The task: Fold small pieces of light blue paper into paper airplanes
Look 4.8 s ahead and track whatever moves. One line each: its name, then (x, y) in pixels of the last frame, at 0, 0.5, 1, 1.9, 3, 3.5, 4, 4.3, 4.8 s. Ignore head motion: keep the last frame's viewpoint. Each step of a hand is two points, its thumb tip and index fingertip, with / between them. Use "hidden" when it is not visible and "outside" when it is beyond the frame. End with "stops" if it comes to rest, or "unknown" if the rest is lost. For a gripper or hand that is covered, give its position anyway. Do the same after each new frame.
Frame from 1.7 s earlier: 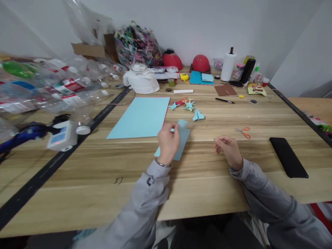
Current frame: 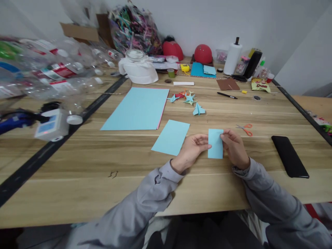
small folded light blue paper: (216, 143) (215, 144) (215, 143) (212, 144) (211, 147) (210, 143) (210, 138) (212, 135) (212, 152)
left hand: (216, 147)/(210, 138) (216, 143)/(211, 142) (215, 141)/(210, 140) (218, 141)/(210, 146) (219, 149)/(212, 147) (202, 140)/(203, 138) (210, 135)/(207, 134) (203, 130)/(198, 139) (212, 146)/(210, 145)
right hand: (220, 134)/(222, 135) (214, 139)/(208, 138) (215, 140)/(213, 132) (208, 151)/(210, 138) (213, 140)/(212, 145) (221, 132)/(224, 137) (216, 135)/(219, 141) (220, 133)/(221, 137) (216, 137)/(218, 142)

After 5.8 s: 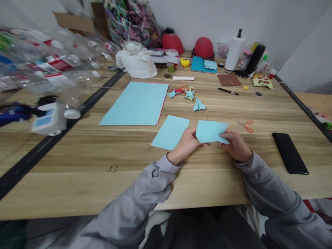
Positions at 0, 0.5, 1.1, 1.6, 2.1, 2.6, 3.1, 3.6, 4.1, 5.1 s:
small folded light blue paper: (212, 131) (208, 132) (209, 130) (214, 136) (213, 135) (214, 141) (214, 146) (216, 141) (216, 144) (218, 139)
left hand: (213, 140)/(210, 135) (212, 134)/(205, 139) (212, 136)/(205, 137) (208, 133)/(209, 133) (214, 136)/(208, 137) (214, 139)/(211, 141) (214, 140)/(212, 145) (214, 135)/(209, 139) (215, 138)/(212, 144) (211, 140)/(210, 147)
right hand: (219, 135)/(221, 136) (211, 139)/(214, 141) (213, 136)/(214, 141) (215, 136)/(220, 138) (222, 130)/(214, 136) (215, 135)/(215, 137) (213, 139)/(214, 142) (217, 133)/(218, 137) (212, 138)/(214, 140) (220, 131)/(221, 132)

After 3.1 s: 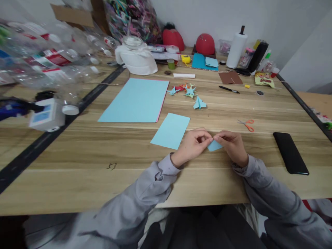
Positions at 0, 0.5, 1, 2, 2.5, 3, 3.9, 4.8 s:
small folded light blue paper: (215, 145) (216, 140) (216, 143) (219, 138) (219, 143) (226, 138) (217, 139) (211, 135)
left hand: (214, 139)/(212, 143) (214, 134)/(209, 138) (216, 137)/(213, 143) (212, 138)/(210, 145) (214, 142)/(210, 152) (214, 146)/(213, 154) (214, 135)/(212, 141) (212, 128)/(213, 135)
right hand: (213, 138)/(214, 141) (218, 132)/(218, 136) (212, 137)/(214, 139) (220, 130)/(222, 131) (214, 137)/(216, 139) (225, 127)/(225, 132) (223, 126)/(218, 132) (212, 139)/(211, 140)

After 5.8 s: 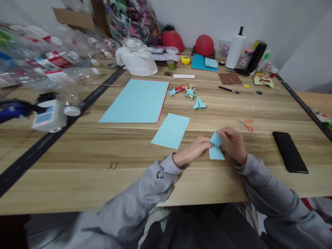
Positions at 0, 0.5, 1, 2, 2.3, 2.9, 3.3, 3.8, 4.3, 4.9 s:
small folded light blue paper: (216, 146) (204, 126) (206, 126) (210, 125) (210, 125) (212, 127) stops
right hand: (217, 131)/(216, 137) (211, 141)/(213, 131) (215, 136)/(210, 136) (215, 133)/(216, 139) (214, 134)/(218, 136) (214, 133)/(216, 135) (214, 134)/(216, 136) (216, 133)/(217, 136) (217, 133)/(218, 134) (218, 131)/(218, 135)

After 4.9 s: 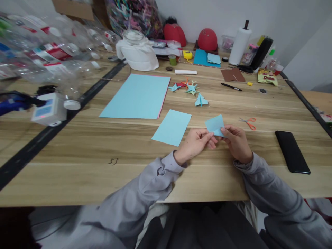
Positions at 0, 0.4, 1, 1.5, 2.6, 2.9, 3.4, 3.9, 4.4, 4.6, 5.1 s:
small folded light blue paper: (215, 126) (211, 130) (210, 131) (210, 131) (209, 131) (211, 131) (208, 122) (213, 125) (209, 121) (209, 119) (211, 124)
left hand: (219, 132)/(215, 141) (221, 139)/(216, 142) (221, 136)/(215, 145) (220, 135)/(215, 141) (220, 137)/(213, 143) (219, 137)/(211, 142) (217, 130)/(205, 139) (220, 134)/(207, 140) (214, 127)/(201, 134) (210, 123)/(201, 131) (214, 129)/(205, 134)
right hand: (220, 129)/(219, 132) (218, 132)/(219, 137) (214, 133)/(218, 141) (214, 134)/(219, 142) (213, 137)/(217, 143) (214, 137)/(220, 142) (220, 129)/(224, 137) (214, 136)/(221, 141) (216, 131)/(221, 139) (217, 131)/(219, 138) (216, 132)/(218, 134)

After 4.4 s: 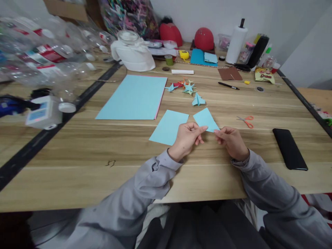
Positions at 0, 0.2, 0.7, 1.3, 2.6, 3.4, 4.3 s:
small folded light blue paper: (206, 120) (206, 119) (208, 123) (210, 122) (215, 126) (209, 119) (211, 127)
left hand: (211, 126)/(199, 133) (207, 122)/(198, 130) (211, 128)/(203, 134) (208, 124)/(205, 133) (214, 130)/(206, 138) (207, 122)/(206, 128) (214, 135)/(208, 141)
right hand: (214, 130)/(218, 138) (214, 130)/(216, 137) (213, 131)/(215, 133) (208, 140)/(213, 137) (207, 142)/(211, 142) (209, 135)/(215, 135) (210, 137)/(212, 136)

